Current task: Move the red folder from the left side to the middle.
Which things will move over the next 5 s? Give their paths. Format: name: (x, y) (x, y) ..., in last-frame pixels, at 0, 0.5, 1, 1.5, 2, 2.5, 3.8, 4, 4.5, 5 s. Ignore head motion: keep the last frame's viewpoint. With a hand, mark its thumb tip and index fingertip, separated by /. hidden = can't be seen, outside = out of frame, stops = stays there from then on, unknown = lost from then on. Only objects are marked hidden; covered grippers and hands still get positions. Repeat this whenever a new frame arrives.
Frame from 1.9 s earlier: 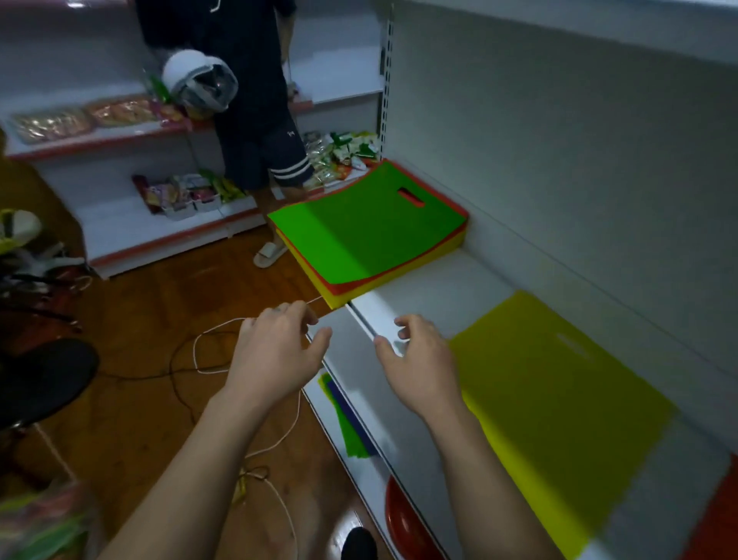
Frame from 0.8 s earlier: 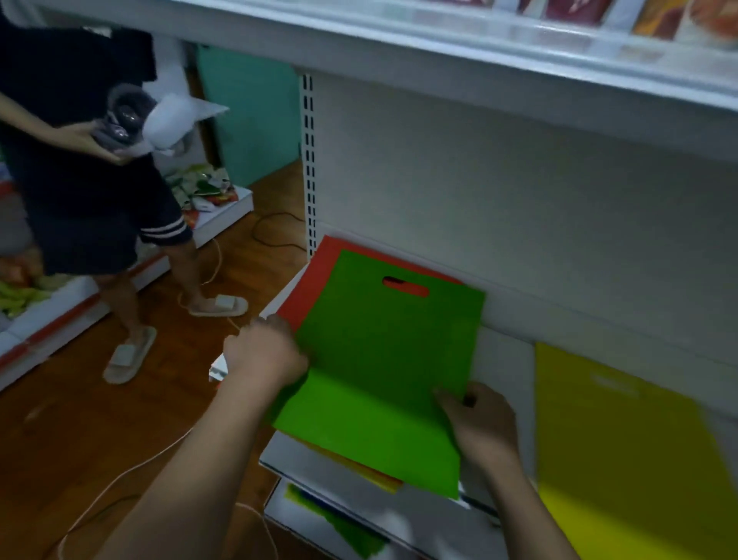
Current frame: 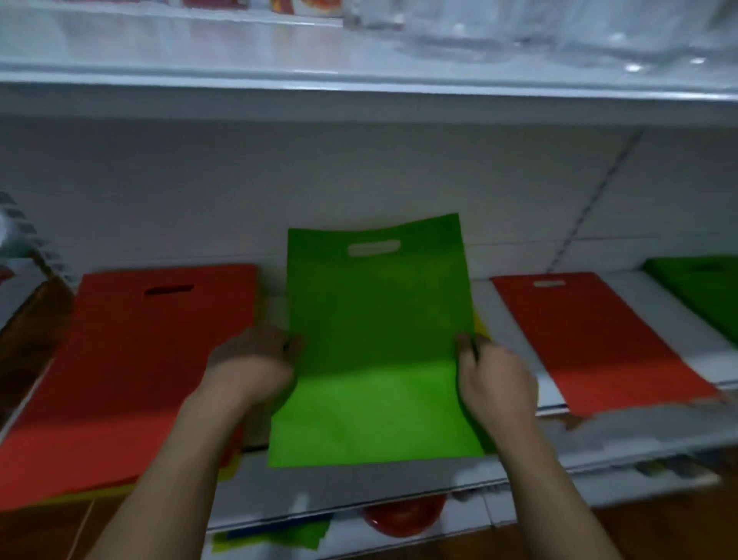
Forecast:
green bag-like folder with handle slot: (378, 346) outside outside outside outside outside hidden hidden hidden hidden
red bag-like folder with handle slot: (138, 369) (138, 369) (138, 369) (138, 369) (138, 369) (138, 369) (138, 369) (138, 369) (138, 369) (194, 364)
left hand: (301, 338)/(286, 348) (652, 388)/(607, 391) outside outside/(737, 321) (728, 320)/(705, 318) (722, 314)/(696, 321) outside outside (146, 491)/(132, 523) (75, 418)/(21, 425)
right hand: (463, 330)/(469, 349) outside outside outside outside outside (569, 499)/(537, 461) (494, 483)/(476, 455) (252, 380)/(272, 379) (221, 368)/(261, 369)

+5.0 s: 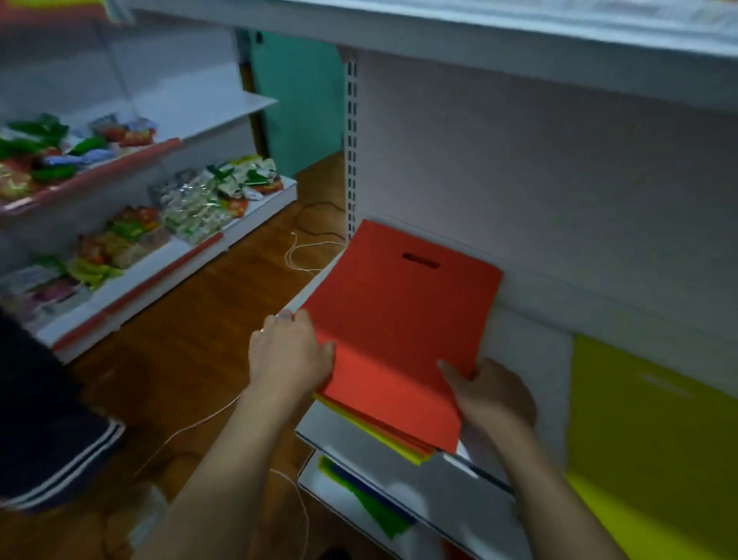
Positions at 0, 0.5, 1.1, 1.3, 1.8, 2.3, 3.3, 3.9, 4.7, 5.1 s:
red bag-like folder with handle slot: (398, 329) (394, 329) (561, 431) outside outside outside outside outside stops
left hand: (333, 335)/(301, 318) (345, 329)/(312, 311) (470, 380)/(447, 376) (654, 508)/(602, 486) outside outside outside outside outside (402, 472)/(375, 484)
right hand: (443, 357)/(470, 376) (453, 363)/(466, 398) (703, 509)/outside outside unknown

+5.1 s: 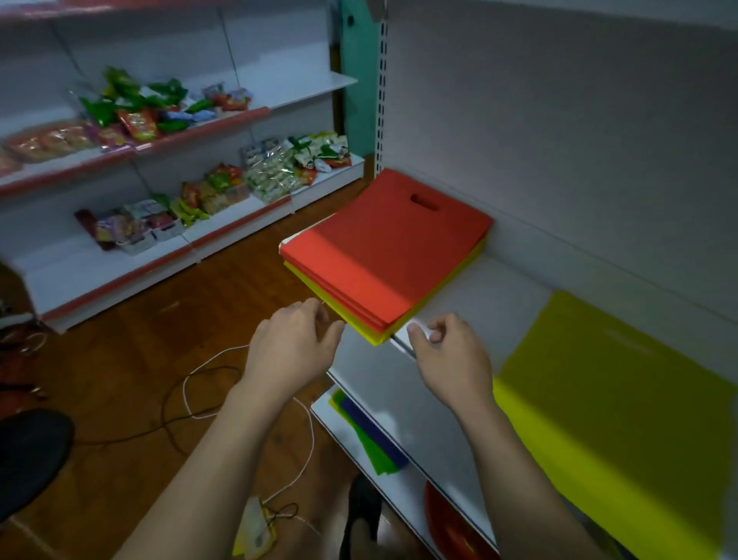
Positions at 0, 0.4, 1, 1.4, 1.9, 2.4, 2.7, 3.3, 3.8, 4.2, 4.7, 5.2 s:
red bag-like folder with handle slot: (389, 245) (396, 250) (395, 260) (414, 263) (545, 369) outside outside outside outside outside stops
red bag-like folder with handle slot: hidden hidden hidden (515, 268) (515, 268) (515, 268) (515, 268) (515, 268) (515, 268) (515, 268) (515, 268) (381, 239)
left hand: (344, 316)/(326, 323) (337, 235)/(318, 232) (349, 237)/(328, 232) (361, 214)/(354, 220) (478, 285)/(466, 284) (731, 499)/(664, 463) outside outside outside (723, 488)/(687, 485) (433, 304)/(412, 314) (347, 223)/(328, 221)
right hand: (412, 323)/(429, 329) (413, 265)/(443, 281) (422, 270)/(432, 283) (453, 266)/(457, 287) (637, 421)/(637, 459) outside outside outside outside outside (507, 344)/(520, 347) (414, 268)/(432, 293)

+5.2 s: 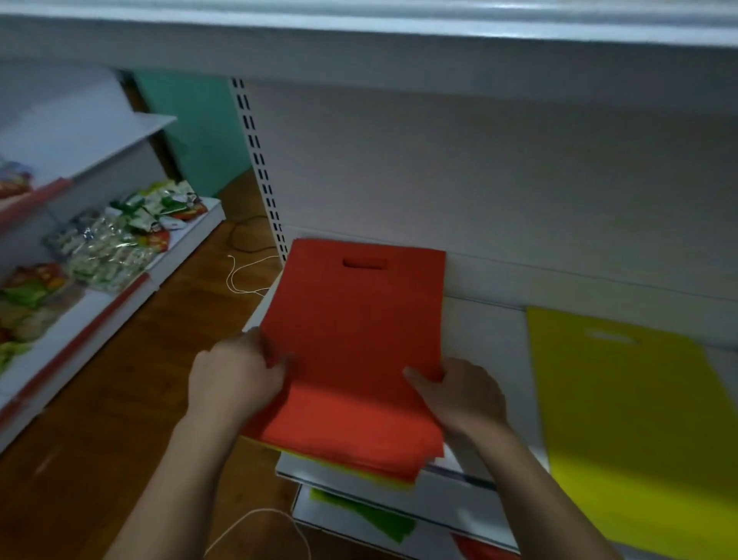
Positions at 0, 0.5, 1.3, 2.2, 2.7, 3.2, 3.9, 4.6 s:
red bag-like folder with handle slot: (352, 352) (361, 349) (679, 410) outside outside stops
red bag-like folder with handle slot: hidden hidden (441, 363) (441, 363) (441, 363) (441, 363) (349, 359) (437, 370)
left hand: (292, 345)/(262, 350) (305, 343)/(284, 349) (617, 373)/(592, 401) outside outside (441, 375)/(420, 394) (289, 345)/(249, 340) (354, 339)/(330, 354)
right hand: (402, 366)/(427, 379) (428, 356)/(442, 386) outside outside outside (549, 372)/(558, 343) (413, 371)/(440, 386) (523, 353)/(530, 360)

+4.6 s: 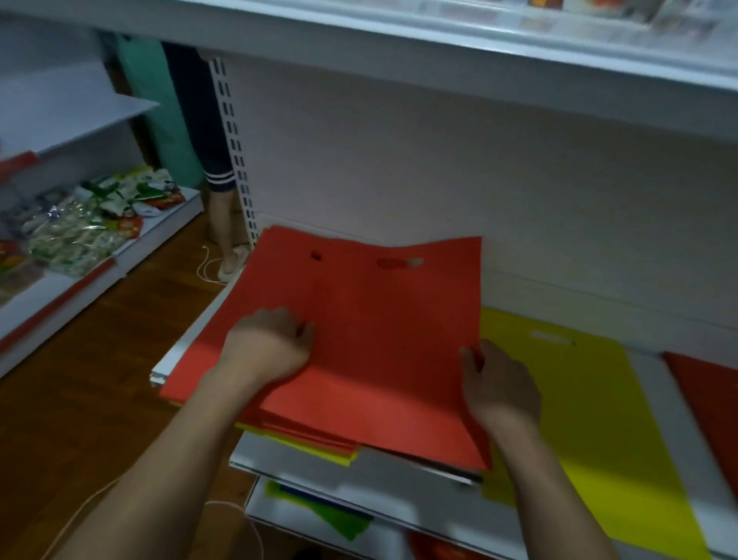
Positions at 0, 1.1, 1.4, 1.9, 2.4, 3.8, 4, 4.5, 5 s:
red bag-like folder with handle slot: (386, 352) outside outside outside outside outside outside hidden hidden
red bag-like folder with handle slot: (248, 303) (248, 303) (248, 303) (248, 303) (248, 303) (429, 372) (508, 391) outside outside
left hand: (312, 320)/(289, 334) outside/(701, 447) outside/(701, 451) (644, 397)/(605, 394) (311, 335)/(281, 348) (374, 342)/(342, 374) (478, 371)/(429, 383) outside/(693, 446) outside/(701, 451)
right hand: (465, 341)/(473, 350) outside outside (701, 407)/(720, 391) (405, 343)/(420, 343) (519, 361)/(532, 372) (633, 384)/(640, 393) outside outside

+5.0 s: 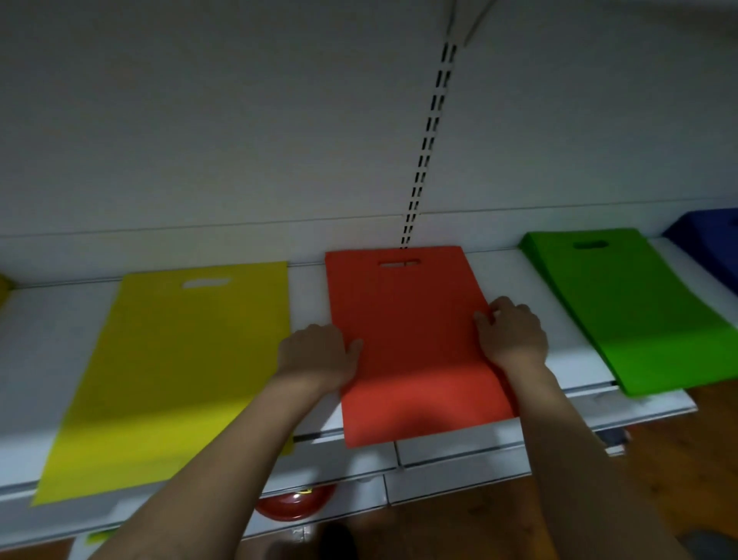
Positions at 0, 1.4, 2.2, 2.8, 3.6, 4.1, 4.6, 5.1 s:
red bag-like folder with handle slot: (415, 341) hidden (113, 317) (113, 317) hidden hidden hidden hidden
red bag-like folder with handle slot: hidden outside outside (243, 352) (412, 342) (412, 346) (431, 334) (431, 334)
left hand: (360, 334)/(329, 340) outside outside (106, 348)/(86, 372) (361, 330)/(327, 335) (355, 323)/(325, 327) (276, 306)/(253, 325) outside
right hand: (478, 310)/(495, 310) outside outside (298, 321)/(313, 337) (486, 307)/(504, 312) (477, 305)/(495, 309) (360, 292)/(385, 280) outside

